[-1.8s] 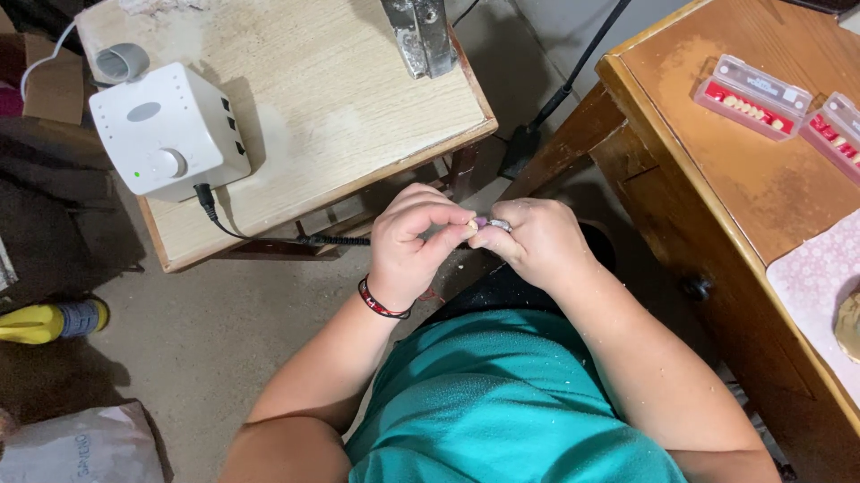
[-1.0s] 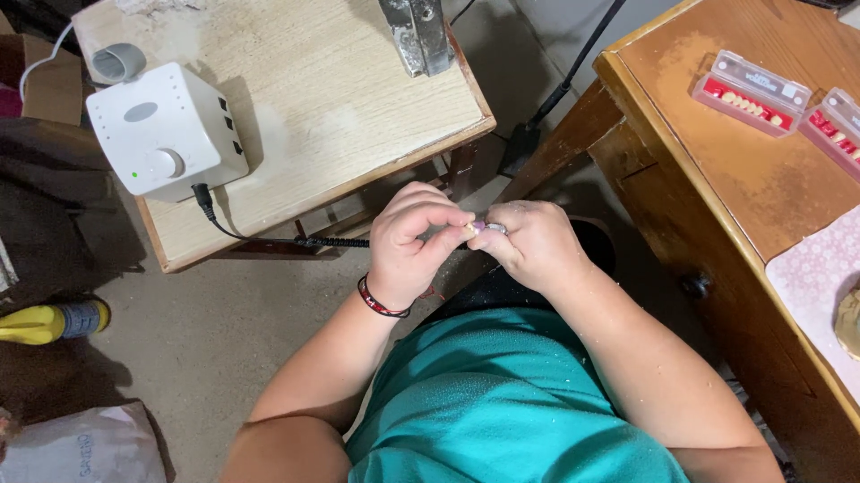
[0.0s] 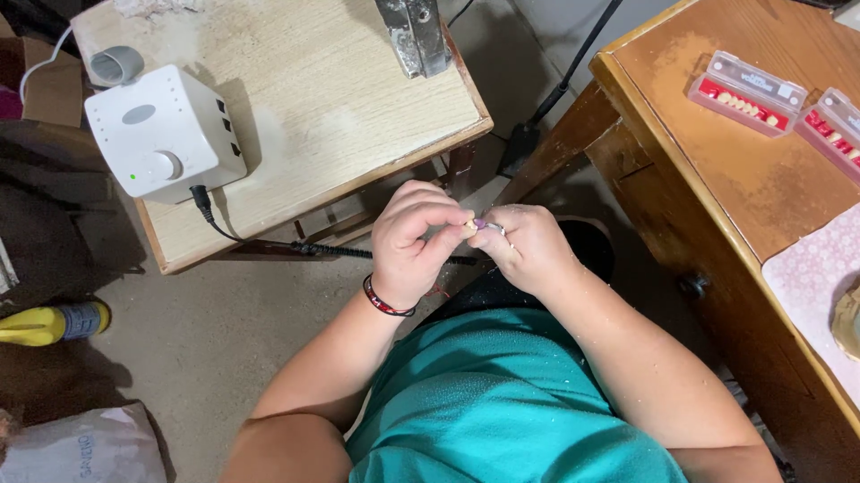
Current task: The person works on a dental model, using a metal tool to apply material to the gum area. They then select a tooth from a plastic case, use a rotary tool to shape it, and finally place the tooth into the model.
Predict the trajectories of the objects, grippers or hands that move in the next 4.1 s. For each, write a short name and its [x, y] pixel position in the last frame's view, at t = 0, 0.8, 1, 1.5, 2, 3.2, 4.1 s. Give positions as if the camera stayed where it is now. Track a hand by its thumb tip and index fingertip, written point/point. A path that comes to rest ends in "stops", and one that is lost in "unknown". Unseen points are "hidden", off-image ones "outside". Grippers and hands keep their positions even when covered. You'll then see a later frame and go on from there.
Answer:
rotary handpiece with pink grinding bit: [501, 231] [502, 227] [502, 227] [524, 226] [518, 230] [538, 195] [281, 129]
left hand: [471, 220]/[469, 218] [469, 213]/[466, 213] [470, 213]/[465, 213] [475, 223]/[476, 213] [475, 232]/[478, 221] [260, 176]/[265, 170] [314, 176]/[307, 171]
right hand: [466, 228]/[482, 239] [471, 225]/[490, 237] [471, 225]/[492, 233] [478, 228]/[478, 227] [479, 229]/[480, 231] [492, 198]/[500, 186] [473, 229]/[469, 194]

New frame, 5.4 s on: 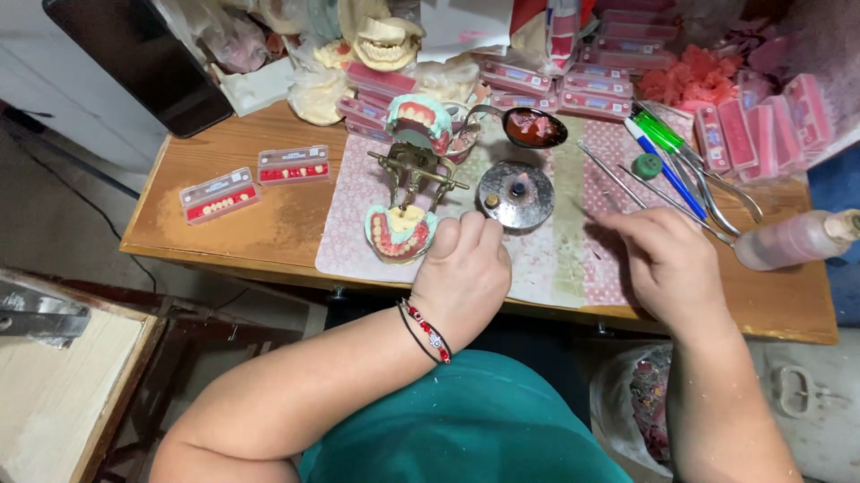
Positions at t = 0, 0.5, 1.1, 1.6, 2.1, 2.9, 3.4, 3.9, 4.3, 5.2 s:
dental model on brass hinged articulator: [410, 181] [410, 181] [450, 201] [442, 265] [446, 281] [445, 279] [447, 273] [441, 280] stops
metal wax knife: [595, 221] [645, 241] [625, 239] [625, 236] [626, 237] [628, 237] [627, 238] [626, 237] [621, 238] [569, 266]
left hand: [485, 251]/[490, 261] [447, 162]/[426, 121] [465, 150]/[461, 117] [482, 194]/[486, 178] [484, 225]/[488, 217] [486, 220]/[491, 212] [481, 211]/[494, 190] [484, 219]/[500, 205] [484, 221]/[498, 209] [479, 220]/[491, 214]
right hand: [632, 233]/[600, 218] [636, 235]/[626, 220] [649, 234]/[615, 231] [647, 234]/[621, 228] [646, 235]/[623, 230] [645, 237]/[627, 231] [644, 237]/[626, 231] [644, 237]/[623, 231] [644, 239]/[617, 227] [584, 275]/[553, 257]

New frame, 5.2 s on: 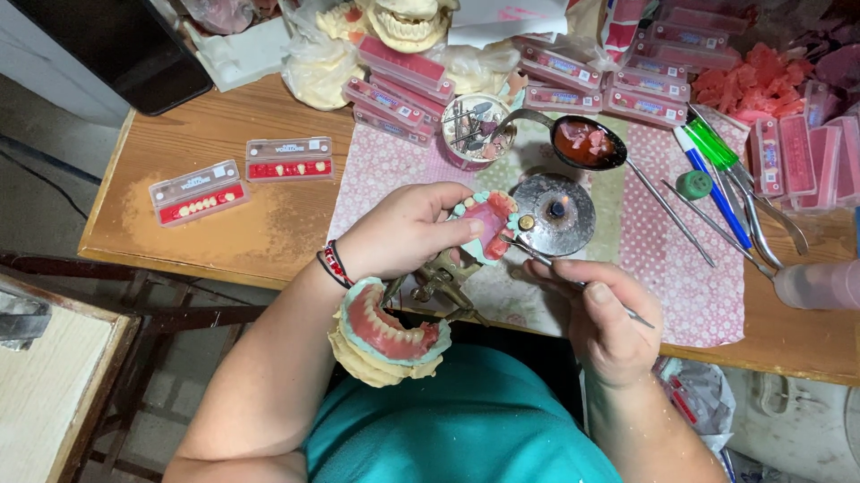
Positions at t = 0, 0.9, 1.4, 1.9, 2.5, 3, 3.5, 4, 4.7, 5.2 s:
dental model on brass hinged articulator: [427, 284] [424, 285] [421, 283] [420, 283] [423, 282] [421, 282] [423, 283] [422, 281] [429, 267] [431, 227]
metal wax knife: [578, 280] [577, 281] [580, 279] [581, 278] [585, 279] [582, 280] [670, 243] [686, 220] [633, 255] [636, 257]
left hand: [476, 228]/[488, 219] [476, 229]/[489, 219] [474, 230]/[489, 219] [474, 232]/[488, 222] [470, 228]/[484, 220] [470, 229]/[484, 219] [479, 228]/[484, 227] [477, 226]/[485, 227] [462, 193]/[473, 170] [405, 163]/[388, 119]
right hand: [595, 291]/[559, 268] [595, 291]/[562, 271] [587, 294]/[557, 265] [590, 290]/[559, 266] [600, 286]/[561, 263] [593, 290]/[560, 261] [680, 249]/[655, 217] [684, 218]/[673, 200] [642, 260]/[637, 251] [523, 295]/[509, 266]

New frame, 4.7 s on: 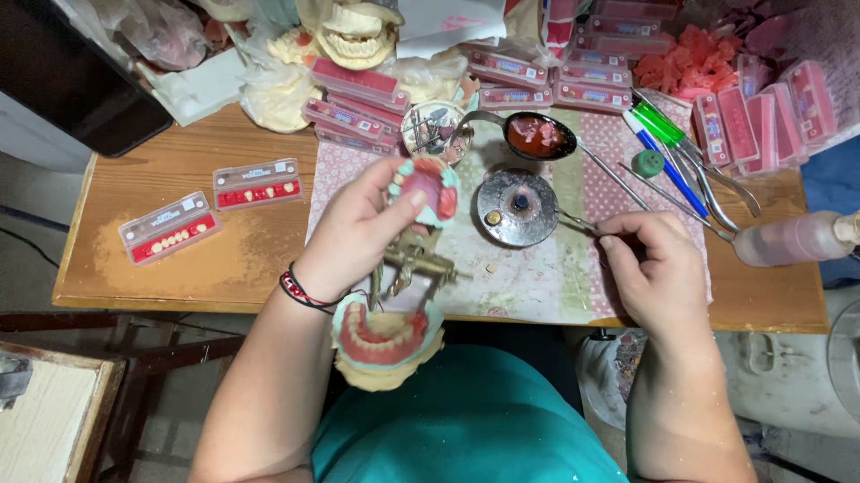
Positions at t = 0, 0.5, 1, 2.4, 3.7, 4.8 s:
small artificial tooth: [489, 267] hidden hidden hidden [623, 254] [413, 179]
dental model on brass hinged articulator: [406, 268] [403, 229] [398, 228] [400, 232] [401, 233] [399, 245]
left hand: [428, 193]/[437, 171] [369, 171]/[348, 131] [357, 188]/[326, 147] [358, 195]/[331, 156] [360, 193]/[335, 154] [362, 205]/[341, 169]
right hand: [610, 237]/[604, 230] [502, 285]/[485, 259] [546, 270]/[553, 268] [660, 255]/[668, 248] [617, 261]/[634, 253] [403, 184]/[414, 161]

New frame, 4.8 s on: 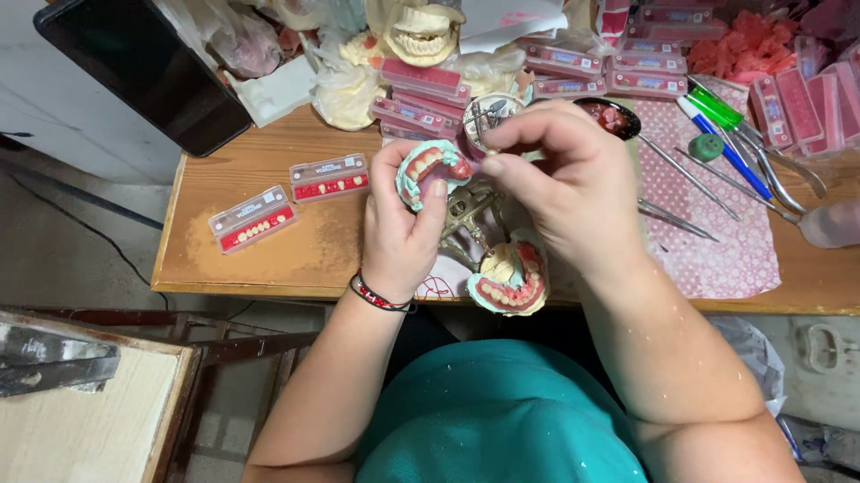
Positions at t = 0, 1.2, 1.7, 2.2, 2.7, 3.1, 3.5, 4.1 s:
small artificial tooth: [490, 154] [463, 169] [460, 172] [458, 173] [456, 175] [458, 174] [461, 177] hidden
dental model on brass hinged articulator: [470, 221] [461, 230] [460, 232] stops
right hand: [482, 159]/[492, 137] [474, 171]/[466, 161] [470, 171]/[465, 167] [466, 173]/[459, 171] [461, 173]/[459, 171] [464, 174]/[463, 174] [470, 178]/[465, 177] [455, 182]/[467, 184]

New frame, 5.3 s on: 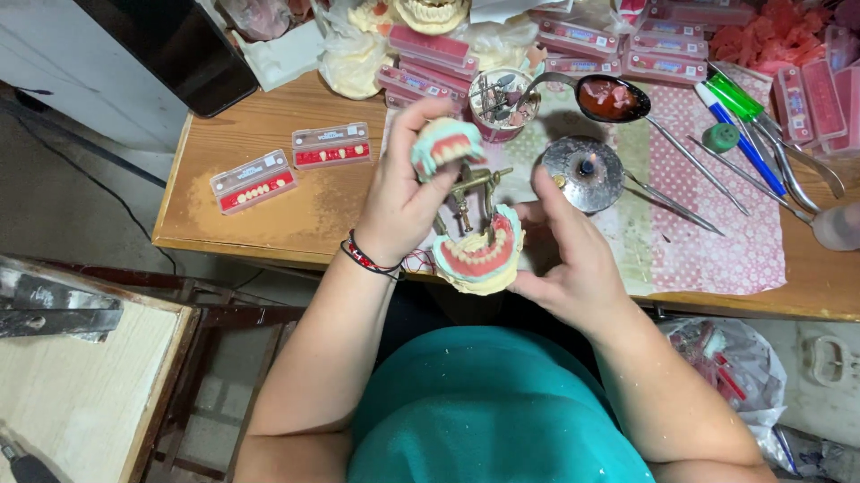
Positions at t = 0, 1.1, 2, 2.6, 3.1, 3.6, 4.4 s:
dental model on brass hinged articulator: [466, 208] [503, 232] [496, 222] [493, 221] [492, 223] [492, 224] [511, 226]
left hand: [458, 163]/[446, 107] [502, 285]/[507, 176] [505, 262]/[510, 164] [500, 261]/[508, 162] [500, 269]/[507, 166] [492, 273]/[508, 167] [504, 285]/[504, 171]
right hand: [496, 276]/[542, 174] [504, 277]/[538, 200] [510, 263]/[534, 210] [510, 263]/[533, 211] [510, 270]/[545, 201] [509, 266]/[535, 212] [514, 285]/[605, 237]

